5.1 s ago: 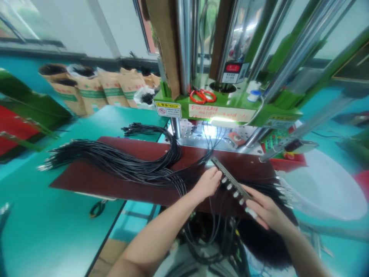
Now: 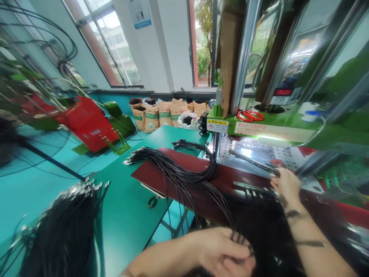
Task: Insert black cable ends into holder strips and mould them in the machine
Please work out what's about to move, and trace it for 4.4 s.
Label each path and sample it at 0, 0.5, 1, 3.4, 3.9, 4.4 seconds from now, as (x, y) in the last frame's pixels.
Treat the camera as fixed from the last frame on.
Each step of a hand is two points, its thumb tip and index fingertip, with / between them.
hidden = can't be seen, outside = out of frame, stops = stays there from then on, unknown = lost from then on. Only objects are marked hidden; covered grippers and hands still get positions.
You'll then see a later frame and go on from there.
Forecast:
metal holder strip: (254, 188) (254, 188) (260, 189) (256, 150) stops
metal holder strip: (254, 162) (259, 168) (264, 174) stops
bunch of black cables: (257, 227) (257, 227) (265, 262) (249, 197) (251, 195) (254, 193)
bunch of black cables: (231, 231) (199, 147) (208, 155) hidden hidden hidden
left hand: (252, 246)/(244, 259) (179, 127)/(183, 127) (199, 141)/(199, 139) unknown

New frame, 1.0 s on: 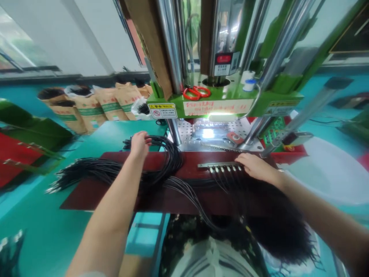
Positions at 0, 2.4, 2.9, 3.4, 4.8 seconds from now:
metal holder strip: (221, 165) (214, 128) (215, 127) (214, 127) hidden
bunch of black cables: (234, 215) (217, 170) (218, 168) (220, 165) (221, 159)
right hand: (245, 164)/(235, 162) (226, 129)/(225, 131) (225, 129)/(225, 128) (222, 128)/(220, 129) (212, 128)/(212, 129)

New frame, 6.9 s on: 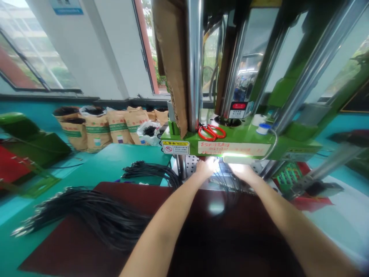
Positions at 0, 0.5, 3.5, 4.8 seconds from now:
bunch of black cables: (229, 196) (227, 201) (219, 223) (219, 223)
left hand: (217, 162)/(215, 160) (222, 167)/(220, 161) (159, 272)/(152, 256) (164, 275)/(154, 254)
right hand: (227, 163)/(226, 159) (223, 165)/(222, 165) outside/(305, 261) outside

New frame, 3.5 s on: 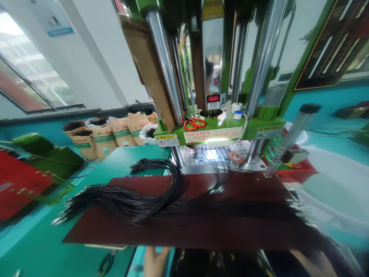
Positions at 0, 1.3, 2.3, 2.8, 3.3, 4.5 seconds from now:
bunch of black cables: hidden hidden (219, 208) (215, 193) (220, 200) outside
left hand: (168, 240)/(162, 230) (171, 239)/(163, 228) (236, 213)/(234, 205) (235, 193)/(227, 197) (235, 200)/(230, 206) outside
right hand: (286, 240)/(291, 220) (287, 242)/(286, 236) (299, 253)/(290, 231) (297, 251)/(287, 231) unknown

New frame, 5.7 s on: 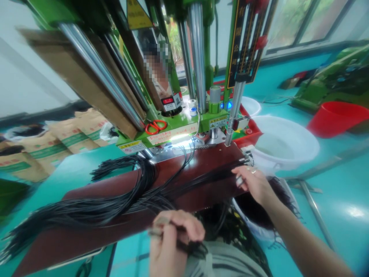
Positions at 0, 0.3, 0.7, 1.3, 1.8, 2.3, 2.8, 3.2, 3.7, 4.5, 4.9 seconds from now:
metal holder strip: (195, 147) (195, 147) (195, 147) (195, 147) (198, 147) (209, 166) (215, 164) (213, 166) (212, 168) (210, 168) (208, 170)
bunch of black cables: (190, 248) (213, 230) (232, 215) (228, 213) (209, 207) (205, 216) (216, 219) (216, 219) (214, 219) (212, 219) (211, 221)
right hand: (241, 167)/(235, 171) (256, 169)/(252, 174) (231, 186)/(234, 194) (221, 181)/(209, 179) (211, 148)/(206, 145) (222, 176)/(219, 176) (227, 175)/(220, 173) (223, 177)/(218, 172) (225, 178)/(219, 171) (224, 178)/(219, 172) (221, 182)/(217, 175)

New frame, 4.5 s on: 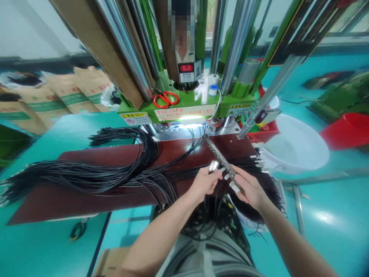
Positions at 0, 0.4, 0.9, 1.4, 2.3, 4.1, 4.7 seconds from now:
metal holder strip: (222, 161) (219, 162) (218, 162) (216, 166) (214, 166) (211, 169) (202, 147)
bunch of black cables: (214, 212) (213, 213) (211, 211) (209, 212) (209, 214) (208, 212) (202, 185)
left hand: (225, 169)/(219, 177) (221, 168)/(218, 177) (215, 165)/(211, 171) (214, 166)/(209, 173) (207, 165)/(207, 175) (201, 176)/(198, 182) (171, 149)/(173, 155)
right hand: (234, 174)/(227, 166) (230, 177)/(224, 167) stops

